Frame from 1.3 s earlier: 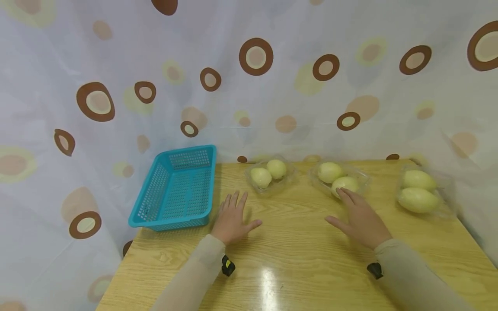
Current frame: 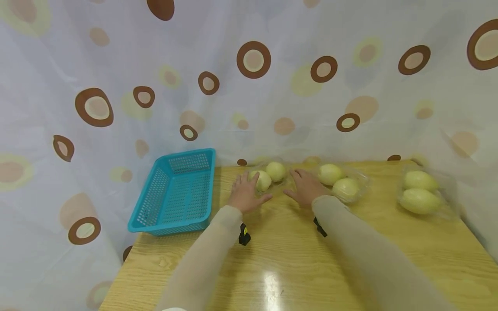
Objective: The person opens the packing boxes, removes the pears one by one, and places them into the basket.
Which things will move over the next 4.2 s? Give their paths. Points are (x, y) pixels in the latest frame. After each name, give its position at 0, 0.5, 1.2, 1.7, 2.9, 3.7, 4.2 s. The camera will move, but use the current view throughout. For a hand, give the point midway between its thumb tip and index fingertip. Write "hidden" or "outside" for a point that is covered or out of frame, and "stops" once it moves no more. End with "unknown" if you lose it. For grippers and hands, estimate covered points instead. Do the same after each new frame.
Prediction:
clear plastic clamshell box: (271, 177) (270, 177) (271, 177) (272, 180) (282, 198) (287, 209) (289, 214)
pale yellow pear: (261, 181) (262, 180) (261, 180) (263, 184) (271, 200) (275, 209) (276, 214)
pale yellow pear: (275, 171) (275, 171) (276, 171) (278, 175) (291, 194) (298, 206) (299, 211)
left hand: (270, 182) (273, 180) (272, 180) (273, 183) (280, 201) (282, 211) (283, 215)

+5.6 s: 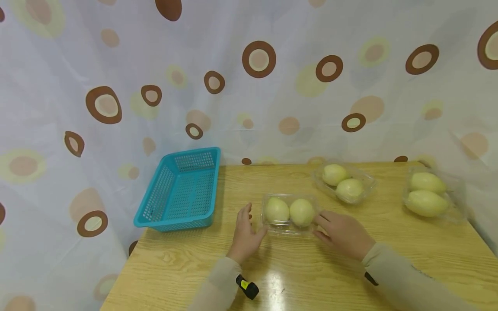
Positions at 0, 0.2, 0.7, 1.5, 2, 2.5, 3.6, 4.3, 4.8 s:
left hand: (264, 212) (266, 221) (300, 235) (308, 231) (307, 233) stops

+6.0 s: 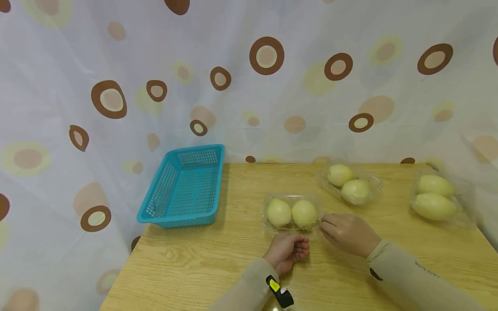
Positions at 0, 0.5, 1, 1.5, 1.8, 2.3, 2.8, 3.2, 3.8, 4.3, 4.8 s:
clear plastic clamshell box: (291, 214) (292, 215) (291, 215) (293, 215) (295, 214) (295, 211) (295, 209) (296, 207) stops
right hand: (324, 225) (323, 222) (323, 220) (324, 213) (326, 206) (326, 192) (326, 191) (327, 191) (328, 194) (328, 195) (330, 205)

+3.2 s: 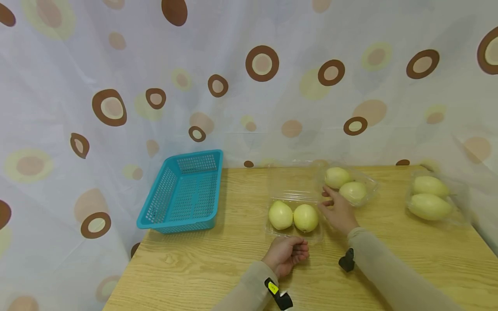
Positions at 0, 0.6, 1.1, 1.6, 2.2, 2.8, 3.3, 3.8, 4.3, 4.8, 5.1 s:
pale yellow pear: (281, 215) (281, 215) (281, 215) (281, 215) (282, 216) (283, 217) (283, 217) (282, 217) (283, 216) (275, 210) (268, 206)
left hand: (310, 237) (311, 237) (309, 238) (301, 233) (289, 211) (293, 215) (290, 216) (291, 217) (291, 215) (284, 207) (278, 203)
right hand: (324, 193) (325, 196) (325, 197) (328, 206) (325, 217) stops

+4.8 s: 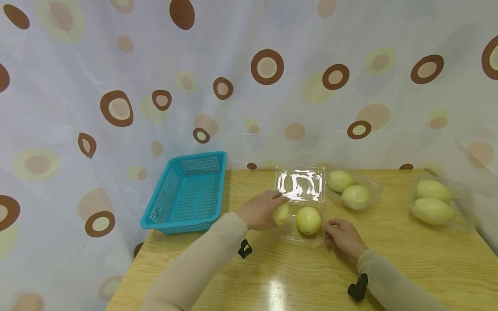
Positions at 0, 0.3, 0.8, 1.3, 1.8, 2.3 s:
pale yellow pear: (278, 212) (271, 208) (254, 198) (232, 192) (215, 185) (200, 181)
left hand: (287, 209) (281, 206) (265, 196) (245, 191) (226, 183) (212, 180)

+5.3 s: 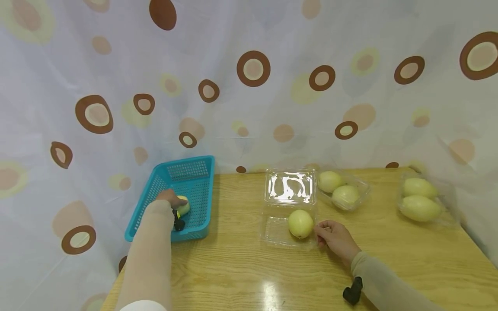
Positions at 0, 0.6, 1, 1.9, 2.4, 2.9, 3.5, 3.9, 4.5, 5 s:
pale yellow pear: (181, 205) (188, 185) (194, 181) stops
left hand: (190, 200) (194, 181) (212, 180) (270, 198) (292, 206) (303, 215) (304, 216) (304, 218) (304, 222) (298, 214)

